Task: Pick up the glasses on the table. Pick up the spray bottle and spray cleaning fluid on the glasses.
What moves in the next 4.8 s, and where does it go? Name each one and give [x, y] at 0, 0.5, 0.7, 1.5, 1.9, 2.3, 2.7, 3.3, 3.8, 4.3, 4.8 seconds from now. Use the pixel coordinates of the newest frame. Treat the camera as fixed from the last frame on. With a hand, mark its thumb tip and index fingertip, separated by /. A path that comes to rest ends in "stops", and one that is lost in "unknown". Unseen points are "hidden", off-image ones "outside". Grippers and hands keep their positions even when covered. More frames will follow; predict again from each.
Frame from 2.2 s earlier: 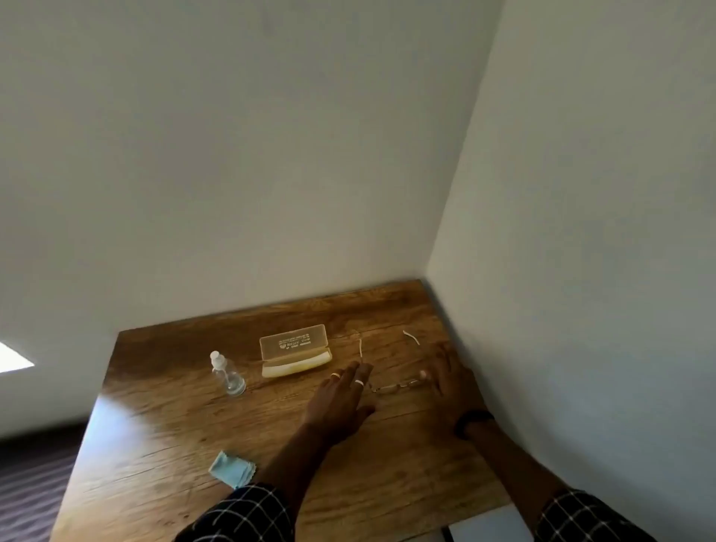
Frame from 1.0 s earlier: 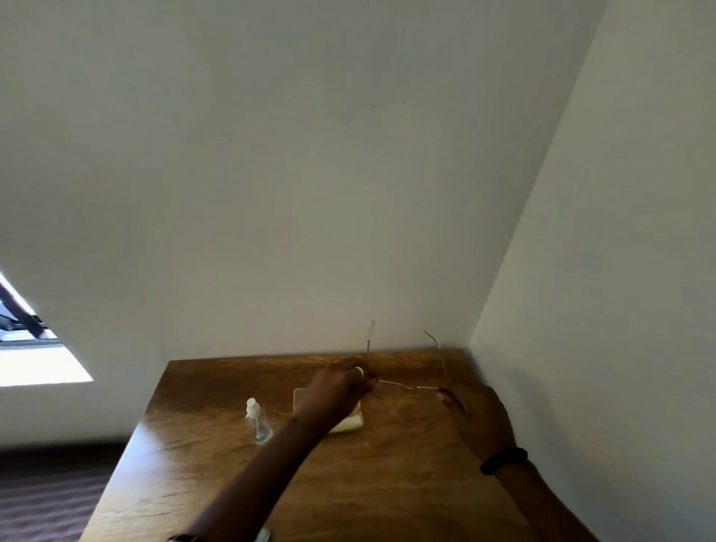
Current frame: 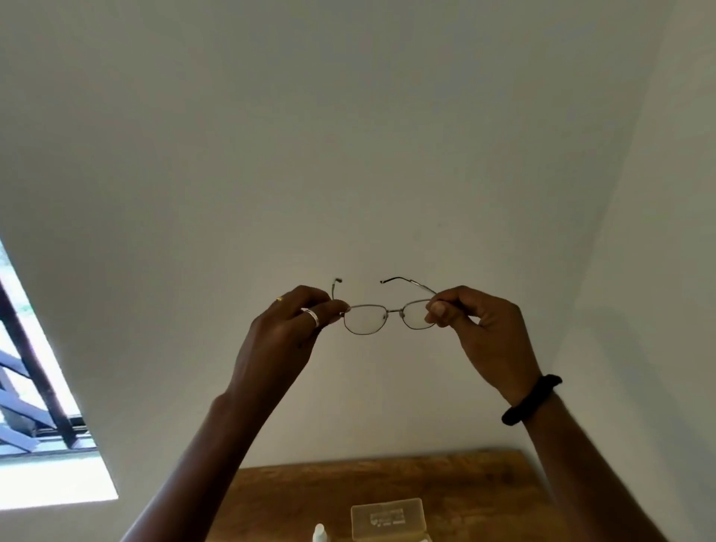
thin metal-framed glasses: [394, 313] [395, 333] [393, 345] [373, 372] [344, 402] [317, 422] [304, 430] [357, 416] [430, 429] [445, 439] [444, 443]
clear spray bottle with white nozzle: [320, 535] [320, 535] [320, 535] [320, 535] [320, 535] [320, 535] outside [384, 501] [448, 521] [465, 533] outside
left hand: [328, 318]/[339, 301] [336, 347]/[335, 333] [330, 354]/[334, 342] [315, 389]/[319, 375] [289, 418]/[289, 406] [262, 446]/[261, 435] [248, 459]/[248, 446] [304, 440]/[305, 425] [374, 448]/[375, 429] [390, 455]/[393, 437] [388, 458]/[390, 441]
right hand: [434, 303]/[431, 310] [434, 319]/[429, 327] [440, 350]/[428, 339] [420, 366]/[410, 353] [352, 536]/[364, 479] outside/[321, 528] outside/[306, 514] [365, 526]/[395, 444] outside/[432, 456] [434, 535]/[441, 469] outside/[434, 470]

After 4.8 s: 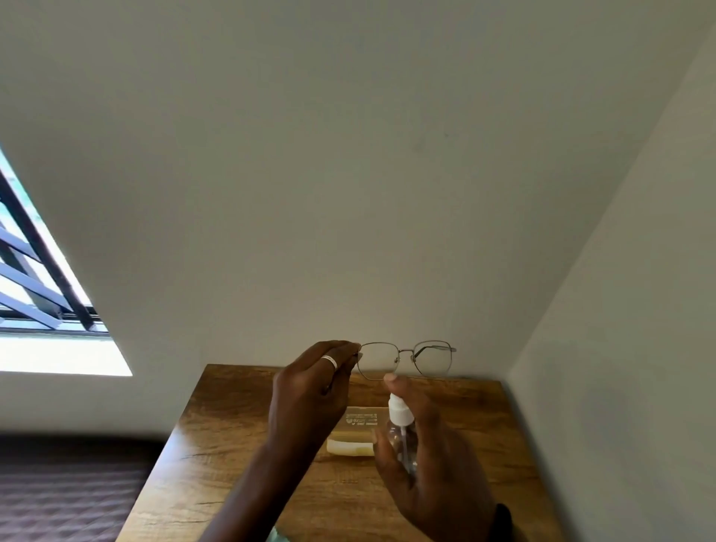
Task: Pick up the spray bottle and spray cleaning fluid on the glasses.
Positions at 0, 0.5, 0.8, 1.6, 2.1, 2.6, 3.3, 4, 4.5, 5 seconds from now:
thin metal-framed glasses: [406, 353] [406, 355] [403, 355] [404, 353] [402, 352] [403, 353] [408, 357] [428, 351] [441, 355] [392, 323]
clear spray bottle with white nozzle: [404, 439] [395, 453] [422, 451] [448, 452] [445, 450] [451, 450] [446, 380] [464, 362] [464, 385] [430, 430]
left hand: [352, 362]/[355, 347] [353, 360]/[354, 350] [349, 370]/[351, 351] [348, 369]/[351, 348] [346, 366]/[349, 347] [346, 367]/[350, 348] [354, 364]/[357, 348] [360, 384]/[360, 366] [404, 384]/[416, 370] [339, 338]/[346, 325]
right hand: [368, 436]/[383, 370] [358, 459]/[374, 389] [394, 439]/[412, 375] [431, 423]/[439, 382] [433, 426]/[439, 382] [435, 419]/[442, 374] [420, 379]/[424, 364] [435, 361]/[438, 353] [439, 355]/[441, 351] [417, 383]/[423, 388]

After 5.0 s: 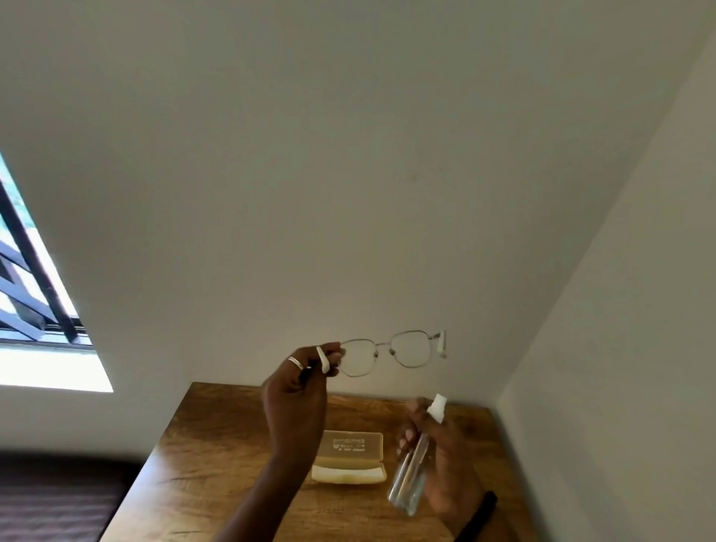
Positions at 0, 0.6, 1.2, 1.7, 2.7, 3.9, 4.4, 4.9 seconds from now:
thin metal-framed glasses: [383, 346] [361, 339] [368, 339] [377, 343] [371, 337] [294, 335] [241, 352] [241, 358]
clear spray bottle with white nozzle: [416, 458] [387, 475] [365, 399] [361, 405] [416, 397] [286, 451] [240, 448] [242, 456]
left hand: [329, 360]/[336, 348] [303, 352]/[313, 339] [313, 347]/[315, 334] [317, 351]/[323, 337] [315, 347]/[318, 330] [235, 351]/[235, 333] [185, 368]/[182, 351] [188, 370]/[186, 359]
right hand: [405, 409]/[411, 414] [353, 483]/[366, 433] [326, 394]/[351, 349] [323, 401]/[345, 360] [378, 380]/[412, 345] [272, 433]/[273, 415] [230, 449]/[233, 434] [229, 464]/[232, 441]

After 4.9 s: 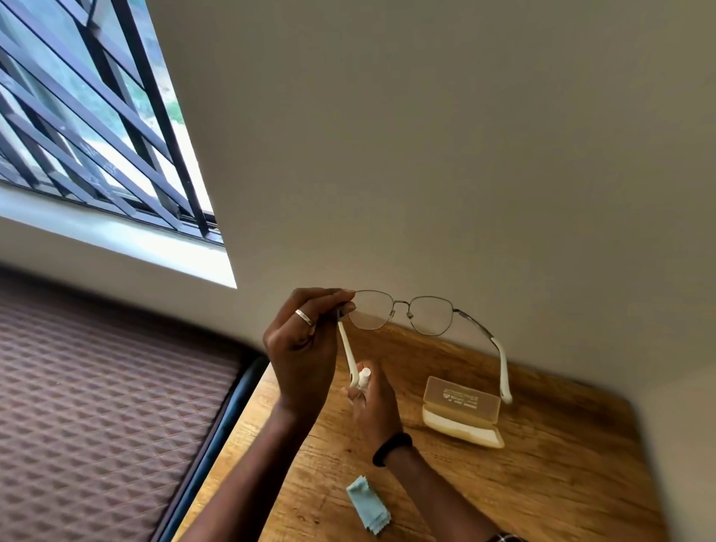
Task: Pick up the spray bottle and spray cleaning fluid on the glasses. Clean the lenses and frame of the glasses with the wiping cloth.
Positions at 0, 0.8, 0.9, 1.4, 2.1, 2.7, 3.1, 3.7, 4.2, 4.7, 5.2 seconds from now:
thin metal-framed glasses: [401, 306] [422, 315] [424, 317] [442, 328] [585, 380] [602, 384] [641, 385] [644, 392] [625, 384] [614, 379] [675, 397]
light blue wiping cloth: [368, 505] [366, 504] [366, 504] [376, 494] [651, 387] [607, 420] [676, 410] [672, 425] [649, 432] [681, 458] outside
left hand: [341, 306]/[342, 295] [366, 310]/[367, 301] [368, 312]/[369, 303] [379, 324]/[383, 312] [523, 367]/[535, 360] [538, 363]/[541, 361] [549, 374]/[579, 378] [552, 378]/[575, 379] [532, 376]/[548, 374] [518, 361]/[548, 366] [586, 374]/[583, 367]
right hand: [349, 390]/[354, 371] [377, 501]/[360, 484] [372, 501]/[354, 481] [383, 490]/[380, 484] [611, 389]/[608, 380] [573, 407]/[578, 395] [640, 393]/[632, 384] [642, 406]/[624, 394] [616, 417]/[609, 405] [633, 444]/[626, 429] outside

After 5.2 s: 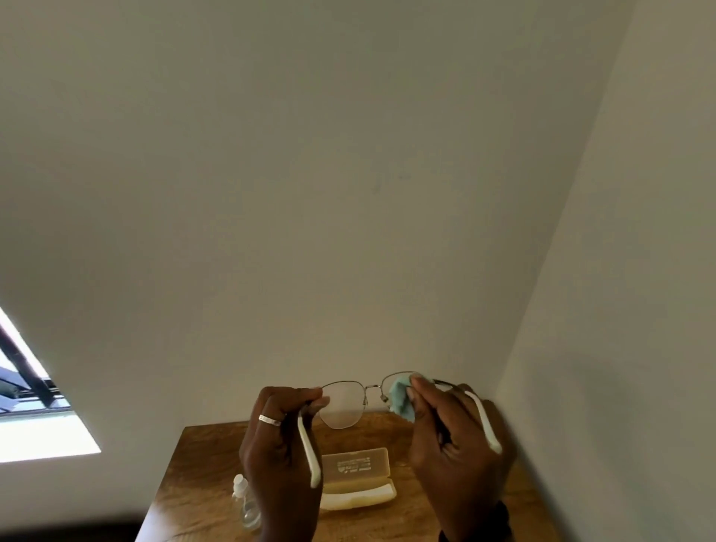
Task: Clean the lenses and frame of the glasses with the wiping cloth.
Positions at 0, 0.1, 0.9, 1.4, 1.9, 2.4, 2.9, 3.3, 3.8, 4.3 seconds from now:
thin metal-framed glasses: [373, 390] [376, 389] [377, 397] [380, 399] [381, 401] [376, 395] [387, 393] [392, 402] stops
light blue wiping cloth: [401, 399] [402, 396] [400, 405] [401, 410] [401, 411] [411, 428] [380, 422] [385, 427] [409, 407] [439, 387]
left hand: [313, 398]/[319, 393] [314, 398]/[322, 393] [314, 405]/[324, 400] [314, 411]/[326, 403] [318, 411]/[332, 409] [328, 407]/[327, 406] [383, 444]/[378, 423] [386, 465]/[378, 441] [396, 444]/[388, 443] [399, 434]/[389, 438]
right hand: [417, 388]/[420, 380] [415, 387]/[419, 378] [405, 405]/[410, 386] [411, 408]/[410, 390] [412, 408]/[410, 392] [424, 420]/[421, 413] [379, 421]/[378, 405] [377, 427]/[378, 417] [408, 410]/[407, 402] [454, 387]/[439, 378]

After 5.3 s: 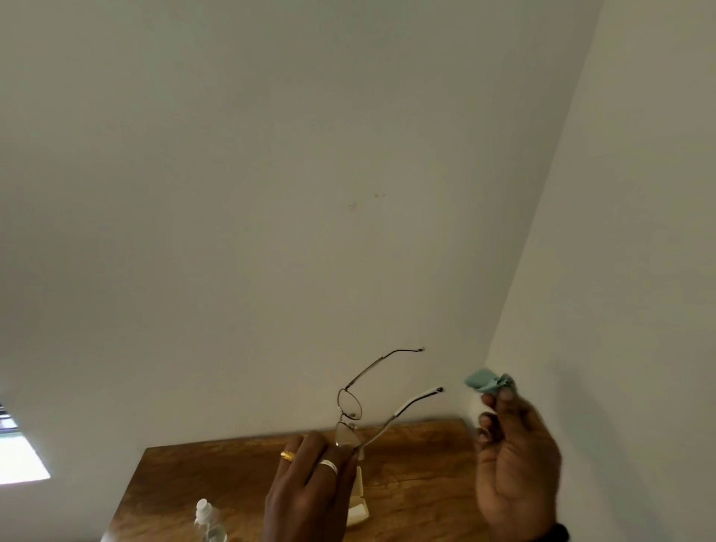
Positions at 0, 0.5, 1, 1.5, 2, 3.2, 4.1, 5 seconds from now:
thin metal-framed glasses: [348, 420] [348, 419] [356, 435] [385, 442] [394, 435] [397, 418] [378, 434] [374, 454]
light blue wiping cloth: [489, 382] [369, 438] [382, 428] [440, 396] [452, 396] [419, 416] [414, 428] [392, 455]
left hand: [353, 452]/[345, 455] [363, 477]/[361, 457] [352, 451]/[360, 414] [353, 480]/[361, 447] [357, 475]/[357, 470] [337, 431]/[341, 428] [321, 444]/[327, 440] [319, 455]/[324, 451]
right hand: [506, 391]/[498, 389] [380, 441]/[361, 424] [386, 424]/[371, 422] [440, 400]/[426, 383] [462, 403]/[445, 380] [428, 413]/[431, 396] [428, 432]/[421, 419] [406, 466]/[396, 457]

